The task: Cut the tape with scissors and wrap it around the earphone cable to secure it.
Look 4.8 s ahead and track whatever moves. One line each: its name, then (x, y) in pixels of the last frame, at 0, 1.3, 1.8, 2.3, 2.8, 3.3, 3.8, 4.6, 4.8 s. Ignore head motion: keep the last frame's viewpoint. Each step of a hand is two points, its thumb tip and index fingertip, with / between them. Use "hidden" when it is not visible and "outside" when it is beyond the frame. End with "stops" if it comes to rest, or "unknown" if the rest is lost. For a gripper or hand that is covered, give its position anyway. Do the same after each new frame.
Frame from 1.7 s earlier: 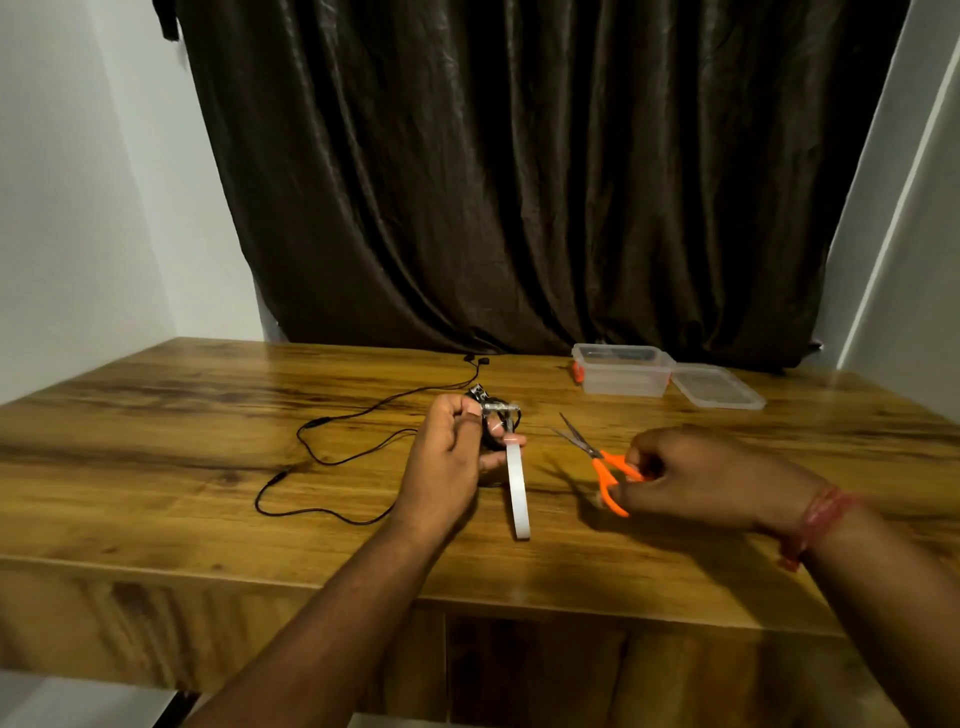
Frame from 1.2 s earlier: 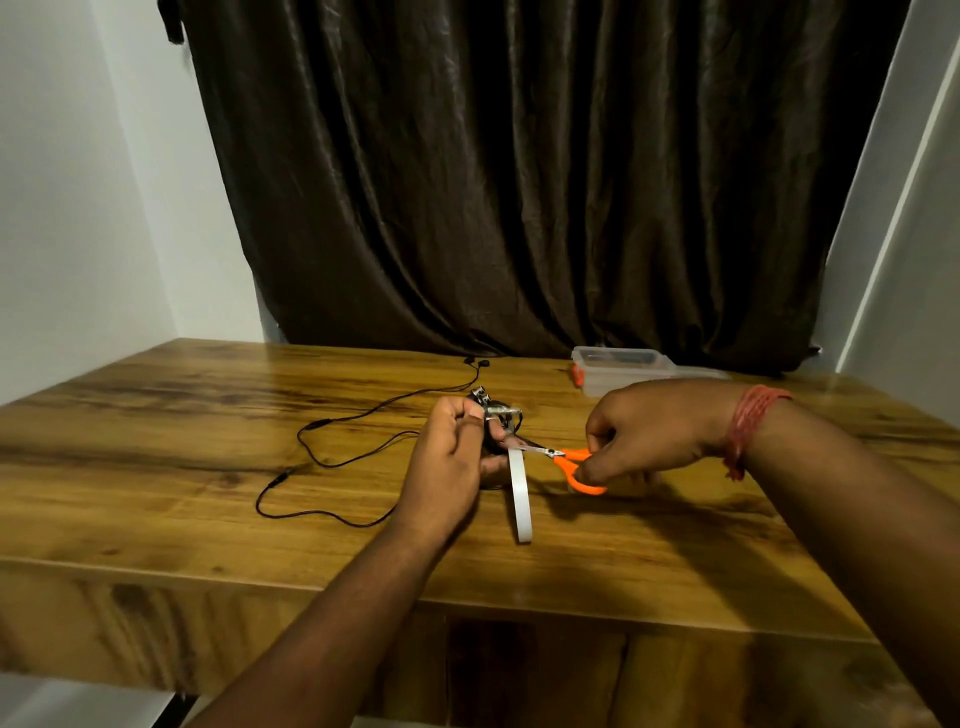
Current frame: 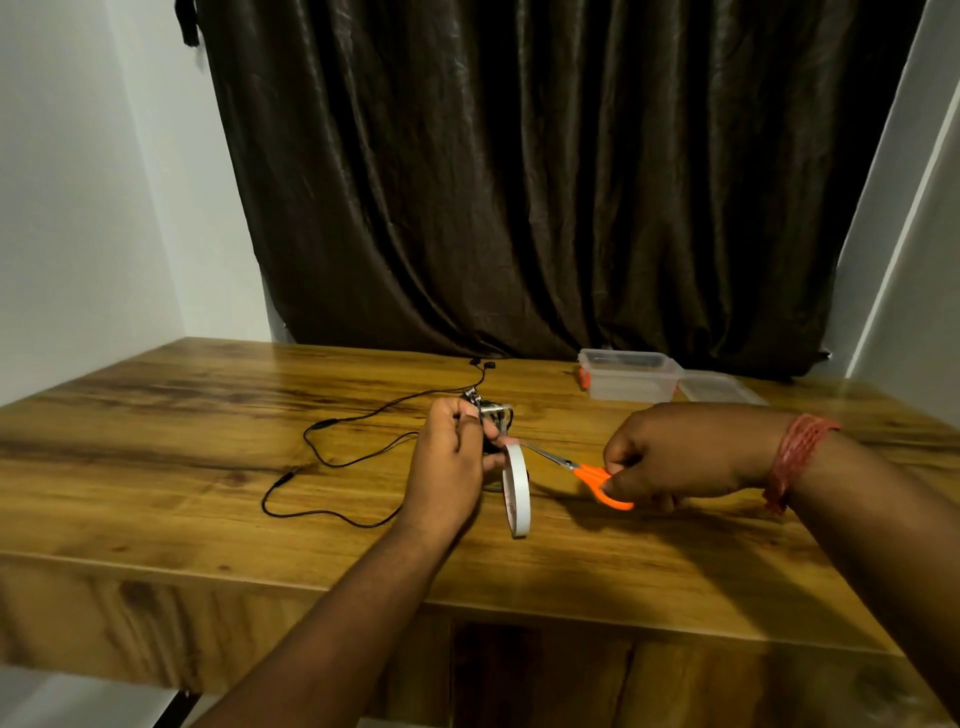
orange-handled scissors: (588, 474) (736, 505) stops
roll of clear tape: (516, 489) (517, 492) (560, 478) (643, 481) (653, 484) (663, 488) stops
coiled black and silver earphones: (489, 420) (492, 420) (478, 414) (484, 422) (500, 429) (528, 442) (532, 449) (544, 480) (545, 475)
left hand: (472, 410)/(484, 413) (467, 404)/(483, 407) (449, 399)/(466, 400) (457, 409)/(471, 408) (477, 413)/(491, 417) (516, 438)/(531, 449) (520, 440)/(525, 452) (537, 463)/(542, 457) (531, 456)/(534, 443)
right hand: (596, 487)/(630, 504) (531, 490)/(551, 492) (539, 504)/(549, 525) (636, 500)/(633, 488) (605, 478)/(608, 462) (535, 456)/(539, 455) (537, 463)/(543, 464) (552, 450)/(563, 456) (567, 443)/(572, 444)

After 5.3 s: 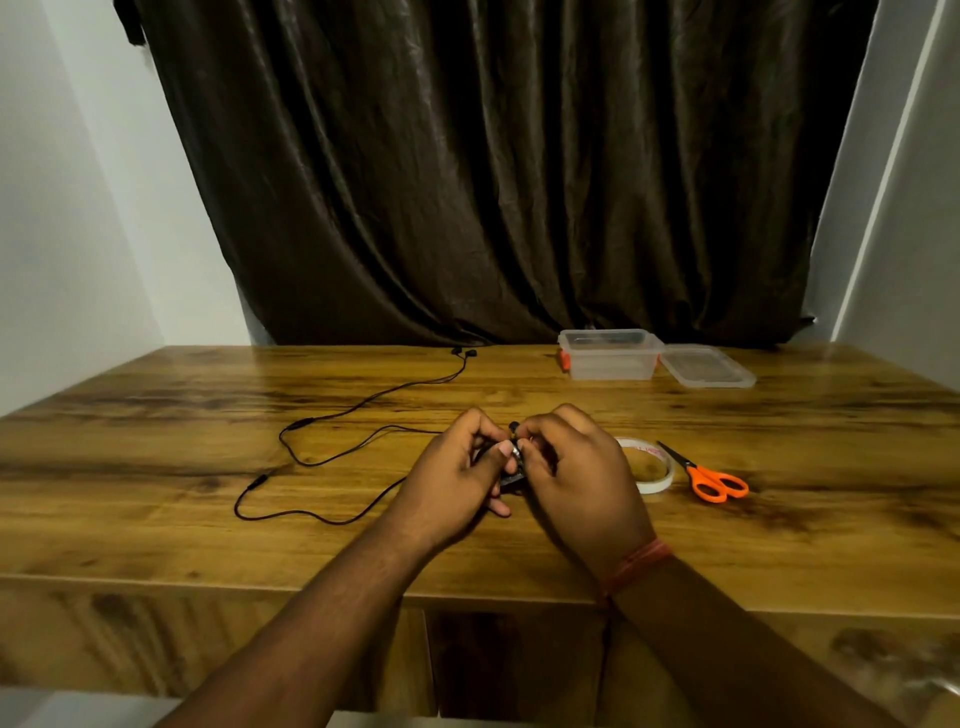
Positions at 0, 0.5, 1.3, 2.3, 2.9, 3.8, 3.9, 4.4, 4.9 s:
coiled black and silver earphones: (513, 462) (516, 458) (509, 446) (501, 434) (478, 430) (501, 445) (501, 444) (519, 438) (516, 439)
left hand: (509, 446)/(510, 443) (511, 453)/(508, 457) (505, 450)/(499, 455) (479, 427)/(479, 431) (474, 421)/(474, 420) (494, 446)/(479, 427) (500, 449)/(484, 426) (509, 448)/(492, 433) (505, 440)/(498, 435)
right hand: (525, 441)/(518, 434) (528, 441)/(521, 436) (519, 457)/(521, 460) (484, 451)/(479, 422) (490, 446)/(472, 411) (509, 455)/(487, 420) (504, 449)/(488, 421) (515, 445)/(501, 426) (514, 441)/(504, 416)

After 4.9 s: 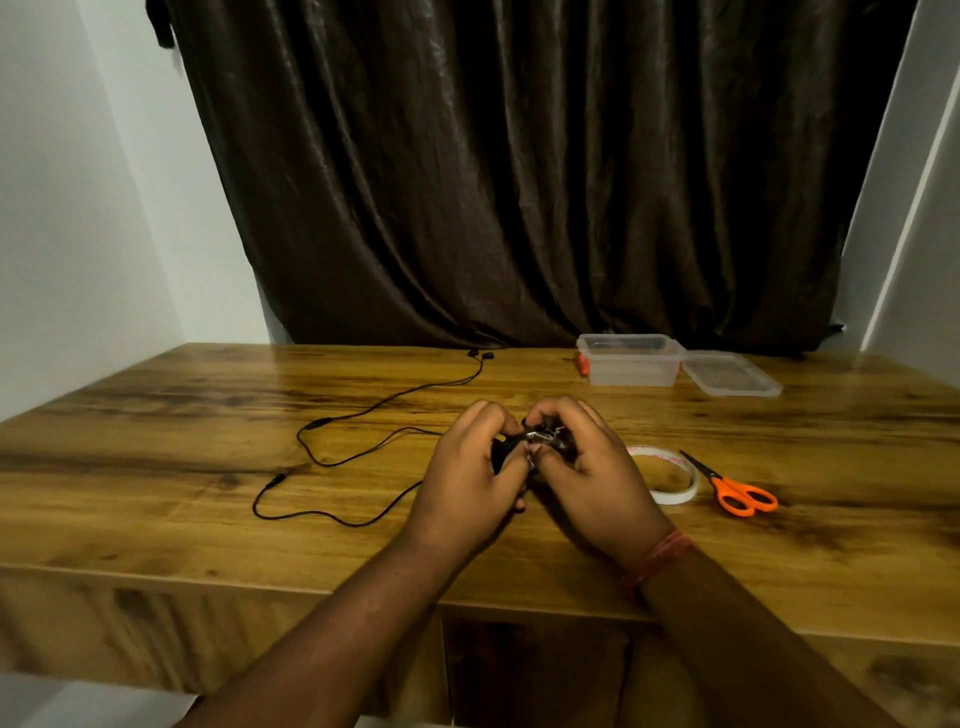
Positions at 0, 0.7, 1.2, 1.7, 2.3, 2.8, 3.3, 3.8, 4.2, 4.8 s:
coiled black and silver earphones: (537, 444) (567, 465) (579, 499) (580, 494) (571, 490) (555, 487) (537, 491) (518, 475) (517, 470) (536, 461)
left hand: (527, 446)/(520, 440) (548, 471)/(549, 473) (555, 494)/(558, 488) (566, 486)/(561, 480) (564, 467)/(555, 468) (543, 460)/(539, 464) (525, 456)/(525, 459) (512, 450)/(512, 451) (508, 450)/(510, 444) (530, 448)/(525, 436)
right hand: (535, 446)/(526, 421) (562, 436)/(538, 436) (568, 474)/(547, 455) (560, 458)/(547, 439) (557, 449)/(547, 432) (555, 447)/(545, 429) (542, 449)/(531, 428) (527, 449)/(518, 433) (508, 469)/(504, 443) (540, 448)/(538, 431)

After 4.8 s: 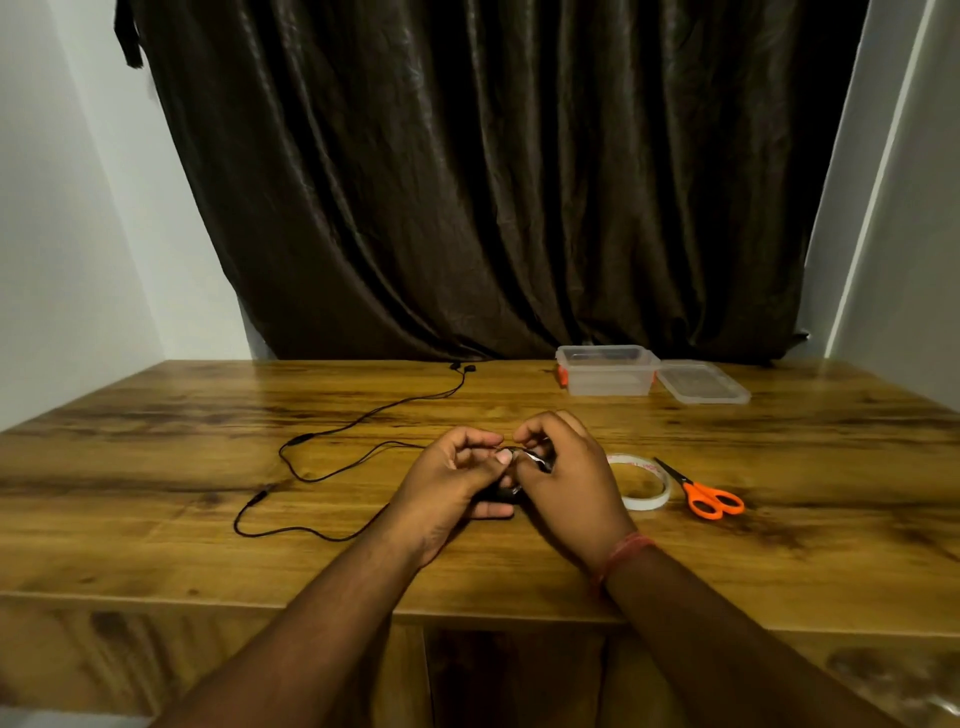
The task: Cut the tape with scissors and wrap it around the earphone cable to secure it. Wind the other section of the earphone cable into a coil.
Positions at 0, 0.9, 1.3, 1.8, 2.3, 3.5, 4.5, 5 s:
black wired earphones: (305, 479) (305, 479) (305, 479) (305, 479) (330, 468) (359, 444) (411, 476) (383, 444)
left hand: (509, 459)/(503, 447) (490, 437)/(495, 437) (473, 441)/(483, 439) (460, 454)/(477, 448) (321, 533)/(332, 498) (334, 441)/(353, 443) (413, 463)/(439, 466) (373, 435)/(396, 417)
right hand: (518, 458)/(516, 442) (518, 446)/(521, 448) (542, 437)/(542, 446) (567, 404)/(554, 397) (406, 506)/(400, 486) (401, 444)/(385, 452) (417, 434)/(418, 439) (410, 469)/(412, 474)

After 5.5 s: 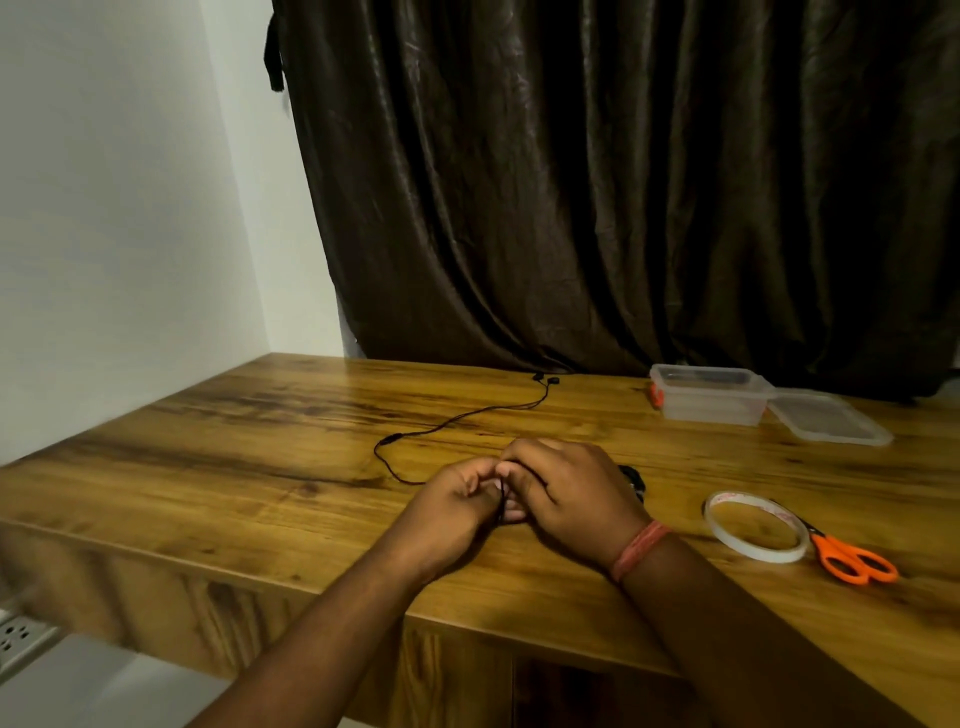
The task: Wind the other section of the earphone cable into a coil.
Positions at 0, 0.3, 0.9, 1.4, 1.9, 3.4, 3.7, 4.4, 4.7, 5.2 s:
black wired earphones: (501, 492) (506, 498) (465, 464) (506, 505) (466, 461) (467, 467) (498, 495) (460, 452) (478, 466) (503, 503)
left hand: (505, 478)/(531, 477) (510, 484)/(536, 489) (460, 446)/(480, 438) (510, 489)/(535, 498) (458, 449)/(482, 433) (468, 455)/(491, 457) (496, 478)/(517, 497) (456, 446)/(474, 430) (480, 459)/(502, 458) (502, 484)/(526, 496)
right hand: (506, 463)/(502, 468) (520, 445)/(521, 454) (481, 500)/(481, 500) (514, 451)/(518, 462) (483, 507)/(482, 506) (484, 488)/(486, 487) (505, 465)/(514, 460) (478, 508)/(477, 504) (488, 477)/(490, 478) (514, 445)/(516, 457)

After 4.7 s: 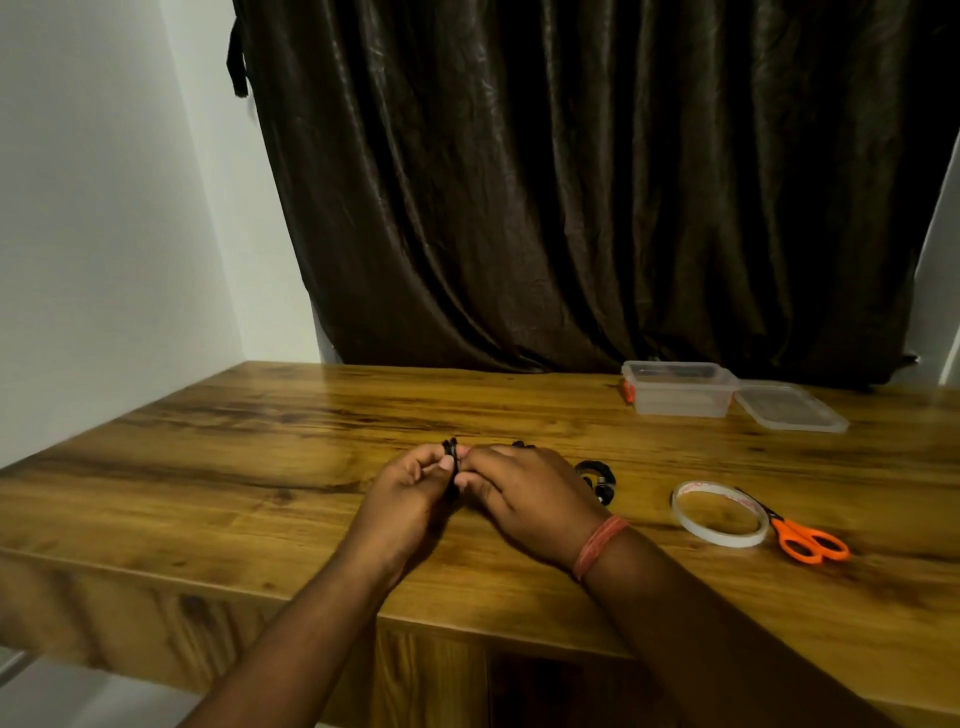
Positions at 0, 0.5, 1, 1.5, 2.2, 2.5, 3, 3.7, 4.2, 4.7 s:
black wired earphones: (451, 467) (477, 503) (431, 457) (467, 505) (474, 496) (469, 508) (473, 509) (479, 512) (482, 492) (482, 490)
left hand: (453, 460)/(474, 458) (473, 483)/(497, 494) (422, 449)/(441, 434) (471, 480)/(491, 492) (455, 469)/(467, 486) (467, 482)/(487, 498) (467, 470)/(480, 484) (466, 464)/(458, 474) (455, 467)/(456, 462) (456, 478)/(468, 465)
right hand: (459, 477)/(461, 478) (484, 445)/(488, 457) (452, 496)/(447, 491) (473, 468)/(479, 472) (478, 456)/(457, 459) (474, 465)/(454, 461) (473, 462)/(465, 460) (468, 471)/(470, 468) (481, 452)/(484, 453) (480, 451)/(482, 451)

